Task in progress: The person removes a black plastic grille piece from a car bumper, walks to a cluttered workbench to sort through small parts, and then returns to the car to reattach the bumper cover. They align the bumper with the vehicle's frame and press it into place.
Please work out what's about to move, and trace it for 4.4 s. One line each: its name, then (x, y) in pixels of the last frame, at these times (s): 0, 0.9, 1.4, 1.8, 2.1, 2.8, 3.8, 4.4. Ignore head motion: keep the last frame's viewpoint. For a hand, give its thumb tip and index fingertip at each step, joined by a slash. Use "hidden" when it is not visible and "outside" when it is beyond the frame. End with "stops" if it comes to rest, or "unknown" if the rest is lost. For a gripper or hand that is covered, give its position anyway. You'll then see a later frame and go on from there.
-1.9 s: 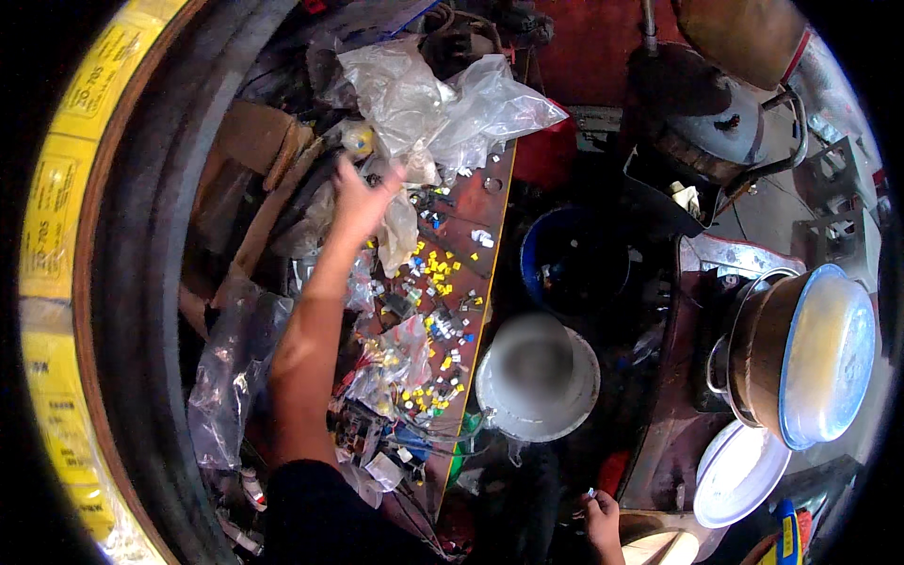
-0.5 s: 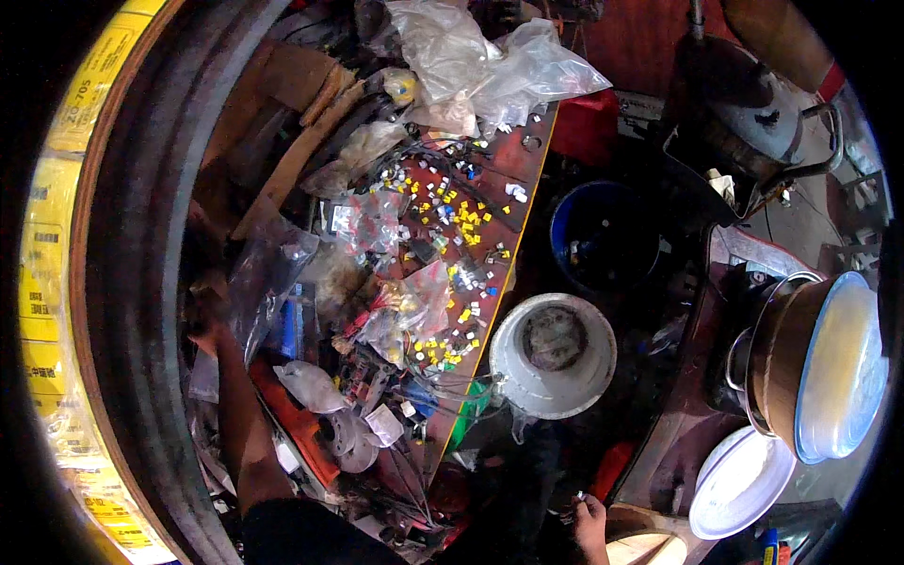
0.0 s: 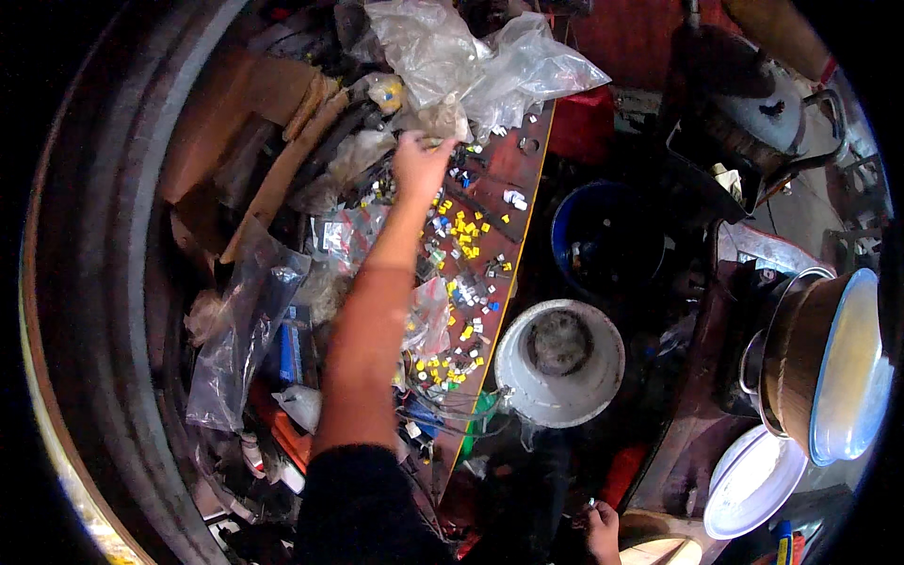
left hand: (458, 143)/(432, 138) (388, 249)/(375, 219) (390, 253)/(352, 229) (409, 236)/(404, 203) (382, 222)/(358, 198) (364, 267)/(347, 236) (349, 275)/(344, 252) (347, 279)/(343, 260)
right hand: (586, 508)/(580, 513) (595, 509)/(590, 514) (606, 514)/(597, 517) (594, 512)/(586, 516) (596, 510)/(590, 509) (596, 510)/(587, 516) (588, 514)/(582, 517) (595, 511)/(589, 513)

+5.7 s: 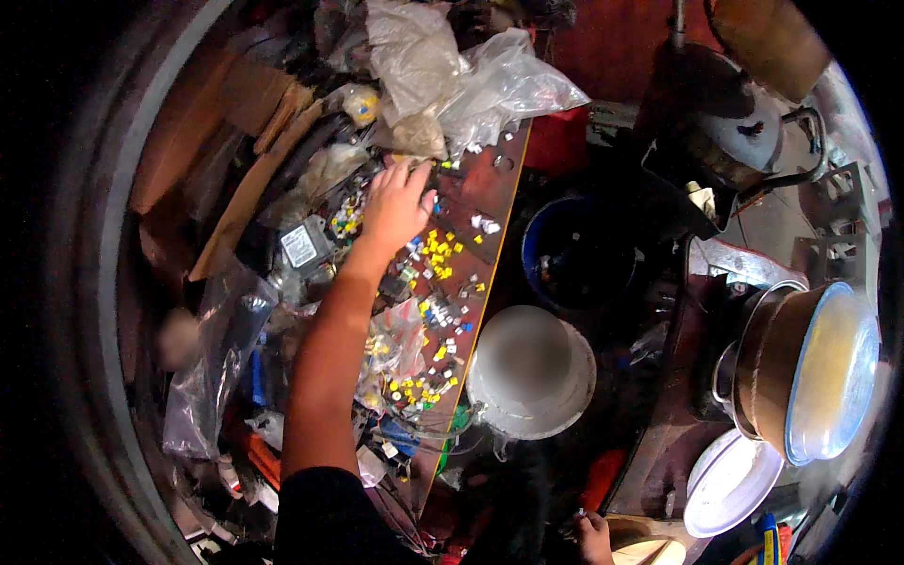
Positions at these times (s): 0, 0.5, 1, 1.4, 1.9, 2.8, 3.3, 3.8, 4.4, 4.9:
large clear plastic bag: (508, 88) (468, 66) (397, 65) (361, 86) (335, 106) (441, 85) (491, 130) stops
small bag of metal clips: hidden (502, 116) (502, 116) (502, 116) (502, 116) (502, 116) (504, 113) (505, 109) (591, 135) (573, 561)
small black part with metal tip: (579, 517) (574, 515) (569, 514) (570, 512) (571, 511) (571, 510) (581, 512) (583, 512) (589, 521) outside
left hand: (430, 193)/(427, 163) (445, 88)/(449, 67) (373, 85)/(360, 70) (331, 108)/(318, 98) (309, 126)/(301, 114) (429, 96)/(406, 60) (562, 128)/(560, 122) (507, 124)/(492, 105) (601, 141)/(582, 132) outside/(588, 554)
right hand: (579, 517)/(571, 518) (572, 515)/(563, 519) (566, 515)/(558, 519) (568, 511)/(560, 516) (570, 511)/(560, 515) (568, 513)/(561, 513) (577, 514)/(569, 517) (581, 513)/(572, 518) (583, 522)/(577, 532) outside

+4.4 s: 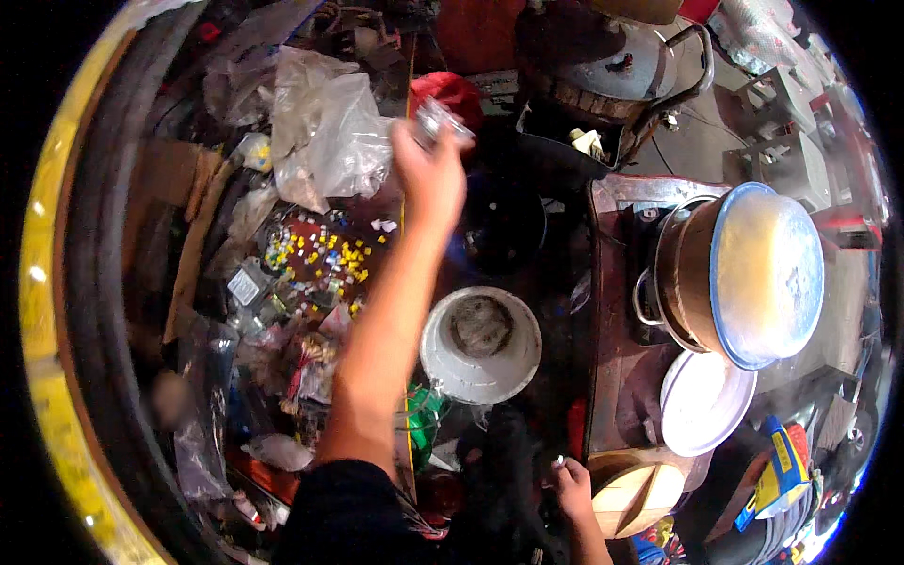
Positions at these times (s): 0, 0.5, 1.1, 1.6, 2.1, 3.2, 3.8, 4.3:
small bag of metal clips: (441, 123) (558, 504) (599, 559) outside (626, 563) hidden (607, 530) outside
small black part with metal tip: (559, 463) (603, 502) outside outside outside hidden outside outside
left hand: (447, 126)/(429, 124) (563, 509)/(570, 495) (605, 564)/(609, 560) outside outside/(628, 562) outside/(634, 564) (629, 522)/(626, 530) outside
right hand: (554, 465)/(552, 476) (596, 512)/(593, 504) outside/(609, 561) outside/(617, 564) outside/(631, 564) outside outside outside

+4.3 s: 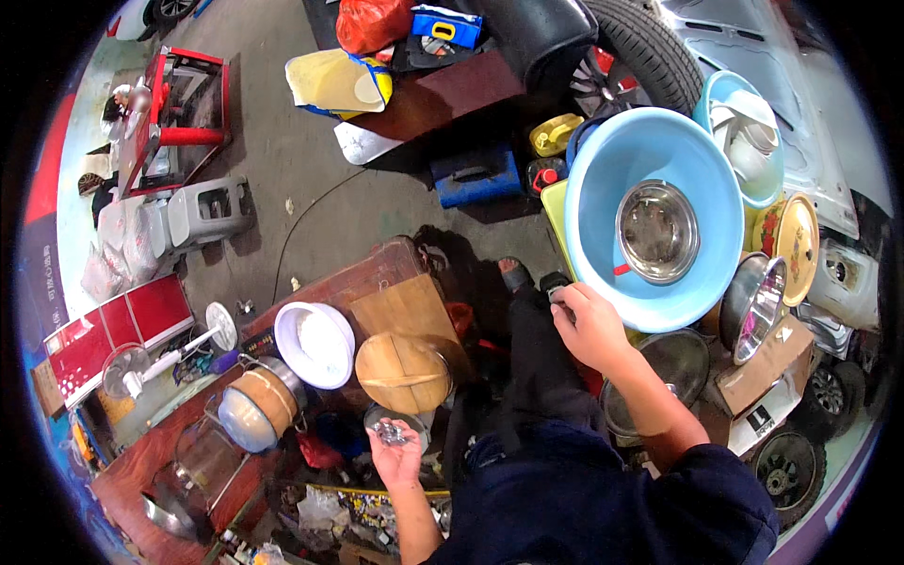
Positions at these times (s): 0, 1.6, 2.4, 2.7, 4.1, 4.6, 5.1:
small bag of metal clips: (391, 432) (327, 309) (221, 274) (270, 278) (209, 164) hidden hidden
small black part with metal tip: (555, 295) (501, 175) hidden hidden (209, 166) hidden hidden
left hand: (366, 429)/(377, 424) (306, 307)/(311, 304) (213, 275)/(215, 271) (266, 272)/(269, 272) (202, 165)/(211, 165) (329, 165)/(328, 164) (351, 149)/(357, 144)
right hand: (559, 311)/(560, 304) (489, 181)/(494, 179) (244, 113)/(255, 109) (243, 158)/(250, 158) (208, 157)/(214, 166) (261, 445)/(265, 440) (223, 170)/(226, 165)

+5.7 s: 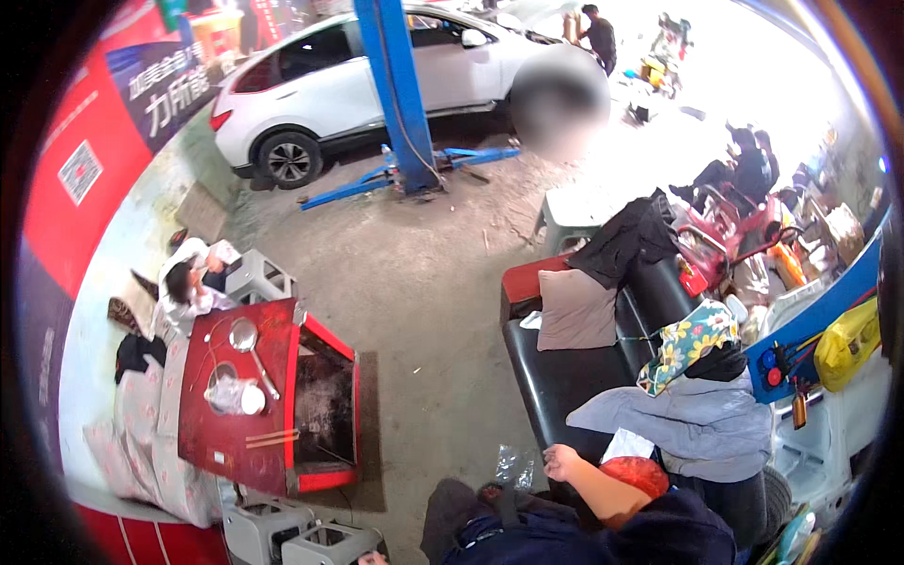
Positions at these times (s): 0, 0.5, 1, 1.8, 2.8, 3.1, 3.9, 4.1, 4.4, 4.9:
small bag of metal clips: hidden hidden hidden (486, 142) (536, 54) (515, 55) hidden hidden hidden hidden
left hand: (372, 552)/(370, 558) (368, 386)/(366, 392) (396, 239)/(391, 239) (489, 139)/(482, 142) (536, 52)/(536, 54) (513, 49)/(513, 53) (598, 74)/(597, 73) (613, 81)/(611, 80) (614, 79)/(613, 78) (610, 91)/(609, 92)
right hand: (546, 450)/(548, 452) (508, 385)/(509, 391) (509, 288)/(514, 294) (546, 195)/(543, 200) (620, 150)/(619, 151) (632, 145)/(632, 147) (669, 136)/(669, 136) (666, 124)/(666, 127) (669, 117)/(669, 120) (662, 115)/(661, 116)

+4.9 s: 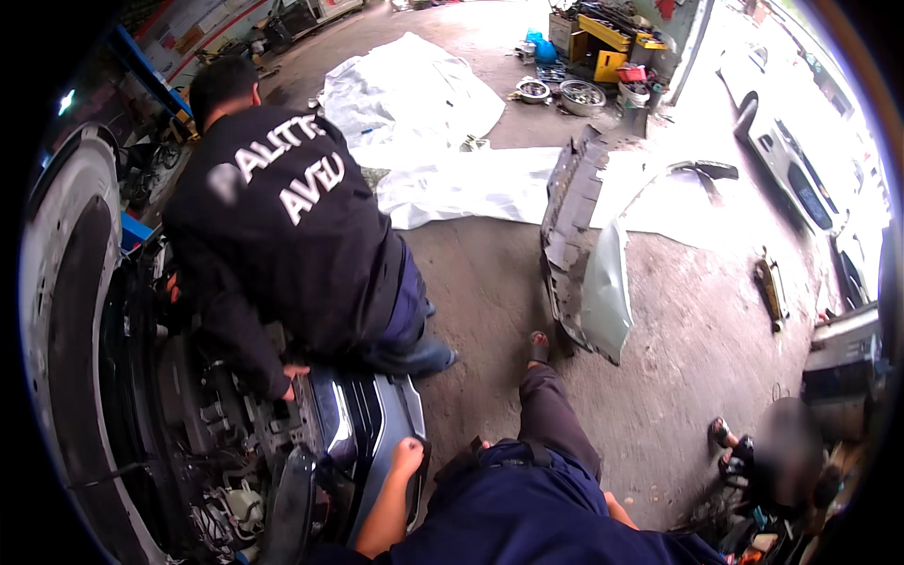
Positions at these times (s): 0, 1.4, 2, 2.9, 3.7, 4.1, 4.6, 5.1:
grey-blue front bumper cover: (388, 431) (388, 431) (388, 431) (278, 208) (274, 198) (282, 201) (268, 200) (281, 207)
left hand: (419, 446)/(418, 448) (483, 258)/(490, 261) (446, 226)/(451, 223) (278, 208)/(287, 222) (272, 208)/(276, 217) (284, 214)/(288, 221) (268, 212)/(271, 218) (303, 220)/(317, 227)
right hand: (590, 492)/(586, 496) (523, 153)/(521, 157) (370, 143)/(372, 149) (256, 211)/(261, 216) (253, 213)/(257, 215) (254, 216)/(258, 221) (248, 198)/(253, 205) (242, 200)/(244, 200)

